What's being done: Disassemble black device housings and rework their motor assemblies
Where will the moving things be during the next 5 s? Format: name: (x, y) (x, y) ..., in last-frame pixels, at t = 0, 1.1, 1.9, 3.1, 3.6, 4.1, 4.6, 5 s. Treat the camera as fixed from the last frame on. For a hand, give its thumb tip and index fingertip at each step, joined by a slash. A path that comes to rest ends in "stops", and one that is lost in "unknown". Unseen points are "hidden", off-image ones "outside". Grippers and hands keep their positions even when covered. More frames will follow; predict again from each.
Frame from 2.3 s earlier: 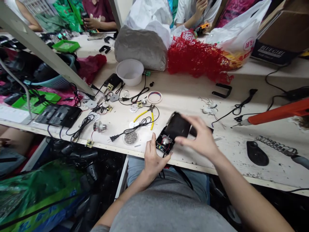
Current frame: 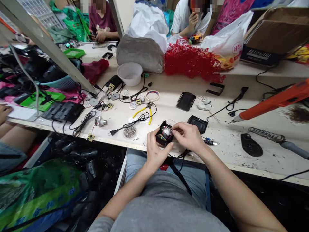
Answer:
left hand: (171, 142)/(159, 128) (176, 143)/(159, 131) (174, 141)/(158, 125) (174, 140)/(158, 120) (174, 140)/(163, 124) (165, 142)/(157, 127) (156, 144)/(153, 136) (162, 143)/(166, 141)
right hand: (174, 130)/(171, 131) (172, 130)/(173, 133) (173, 128)/(170, 129) (175, 129)/(170, 131) (173, 129)/(170, 133) (176, 144)/(173, 144) (169, 152)/(168, 142) (178, 149)/(172, 141)

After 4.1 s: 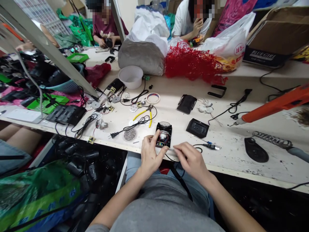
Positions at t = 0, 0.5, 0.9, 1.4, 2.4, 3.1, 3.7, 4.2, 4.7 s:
left hand: (165, 145)/(157, 130) (156, 148)/(152, 140) (162, 146)/(166, 145) (164, 147)/(171, 143) (165, 147)/(171, 144) (163, 149)/(170, 146) (161, 150)/(170, 145) (162, 153)/(170, 148) (164, 151)/(171, 145)
right hand: (176, 148)/(172, 148) (168, 156)/(167, 146) (177, 153)/(172, 145) (177, 144)/(174, 144) (174, 149)/(169, 148) (170, 144)/(166, 135) (175, 138)/(173, 134) unknown

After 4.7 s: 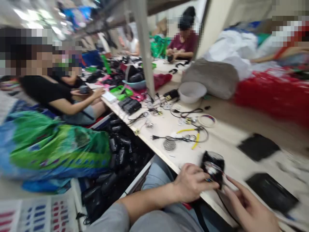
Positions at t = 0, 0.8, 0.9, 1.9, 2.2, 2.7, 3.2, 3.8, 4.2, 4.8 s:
black housing cover: (258, 147) (258, 147) (258, 147) (258, 147) (258, 147) (258, 147) (258, 147) (254, 143) (236, 166) (215, 167)
left hand: (204, 185)/(217, 186) (206, 180)/(220, 184) (206, 180)/(220, 183) (205, 179)/(217, 182) (207, 180)/(218, 181) (205, 180)/(220, 181) (201, 177)/(219, 181) (205, 181)/(214, 179) (206, 181)/(198, 146) (203, 184)/(215, 145)
right hand: (224, 189)/(223, 180) (239, 187)/(232, 184) (235, 190)/(228, 189) (220, 175)/(212, 174) (223, 179)/(219, 165) (224, 180)/(222, 168) (257, 192)/(283, 179) (244, 149)/(259, 134) (232, 182)/(246, 151) (210, 180)/(212, 154)

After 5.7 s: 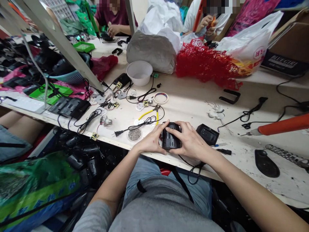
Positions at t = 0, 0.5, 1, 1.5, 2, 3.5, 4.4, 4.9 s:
black housing cover: (171, 137) (175, 136) (179, 133) (182, 129) (188, 127) hidden (74, 107) (59, 107)
black device body with cord: (169, 141) (171, 139) (173, 136) (175, 132) (180, 130) hidden (78, 110) (63, 110)
wired circuit board, motor and white disc assembly: (99, 99) (99, 99) (99, 99) (99, 99) (99, 99) (99, 99) (99, 99) (94, 102)
left hand: (168, 155)/(169, 120) (179, 139)/(167, 116) unknown
right hand: (171, 149)/(165, 129) (172, 148)/(174, 125) (175, 144)/(181, 129) (191, 141)/(187, 145) (192, 142)/(194, 137) (215, 171)/(209, 139) (136, 151)/(135, 154) (88, 111)/(90, 107)

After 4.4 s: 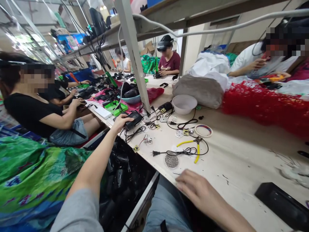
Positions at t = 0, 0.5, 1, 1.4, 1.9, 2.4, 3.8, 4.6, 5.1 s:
black housing cover: (133, 120) (124, 118) (128, 117) (133, 120) (136, 122) (152, 135) stops
black device body with cord: (134, 123) (125, 120) (129, 119) (134, 123) (136, 125) (156, 139) stops
wired circuit board, motor and white disc assembly: (149, 119) (143, 119) (141, 119) (167, 116) (266, 130) outside (305, 229) (297, 219) (287, 199)
left hand: (134, 119)/(128, 115) (123, 116)/(120, 116) (128, 115)/(123, 114) (133, 119)/(128, 118) (137, 120)/(130, 119) (161, 124)/(156, 119) (293, 224)/(289, 211) outside/(280, 211) (266, 192)/(263, 197)
right hand: (178, 179)/(174, 182) (138, 124)/(139, 122) (140, 122)/(139, 122) (174, 106)/(173, 108) outside/(306, 120) outside outside/(304, 208) (300, 214)/(296, 203) (293, 196)/(286, 189)

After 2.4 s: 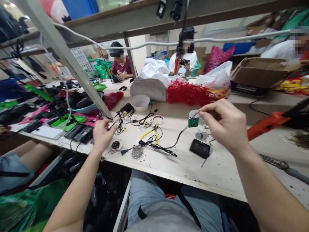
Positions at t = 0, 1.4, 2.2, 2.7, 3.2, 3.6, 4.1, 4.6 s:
wired circuit board, motor and white disc assembly: (195, 121) (204, 157) (201, 154) (200, 146) (202, 147) (202, 150) stops
grey soldering iron: (298, 176) (298, 176) (298, 176) (298, 176) (298, 176) outside (274, 189) (244, 177)
left hand: (118, 125)/(114, 122) (201, 157)/(199, 151) (202, 163)/(197, 153) (192, 147)/(192, 150) (202, 157)/(193, 156) (198, 151)/(195, 154) (199, 154)/(198, 159) (196, 154)/(199, 156)
right hand: (201, 112)/(200, 114) (203, 140)/(203, 146) (202, 150)/(202, 146) (203, 142)/(200, 140) (282, 174)/(284, 182) outside/(307, 169) (244, 182)/(242, 176) (224, 172)/(221, 168)

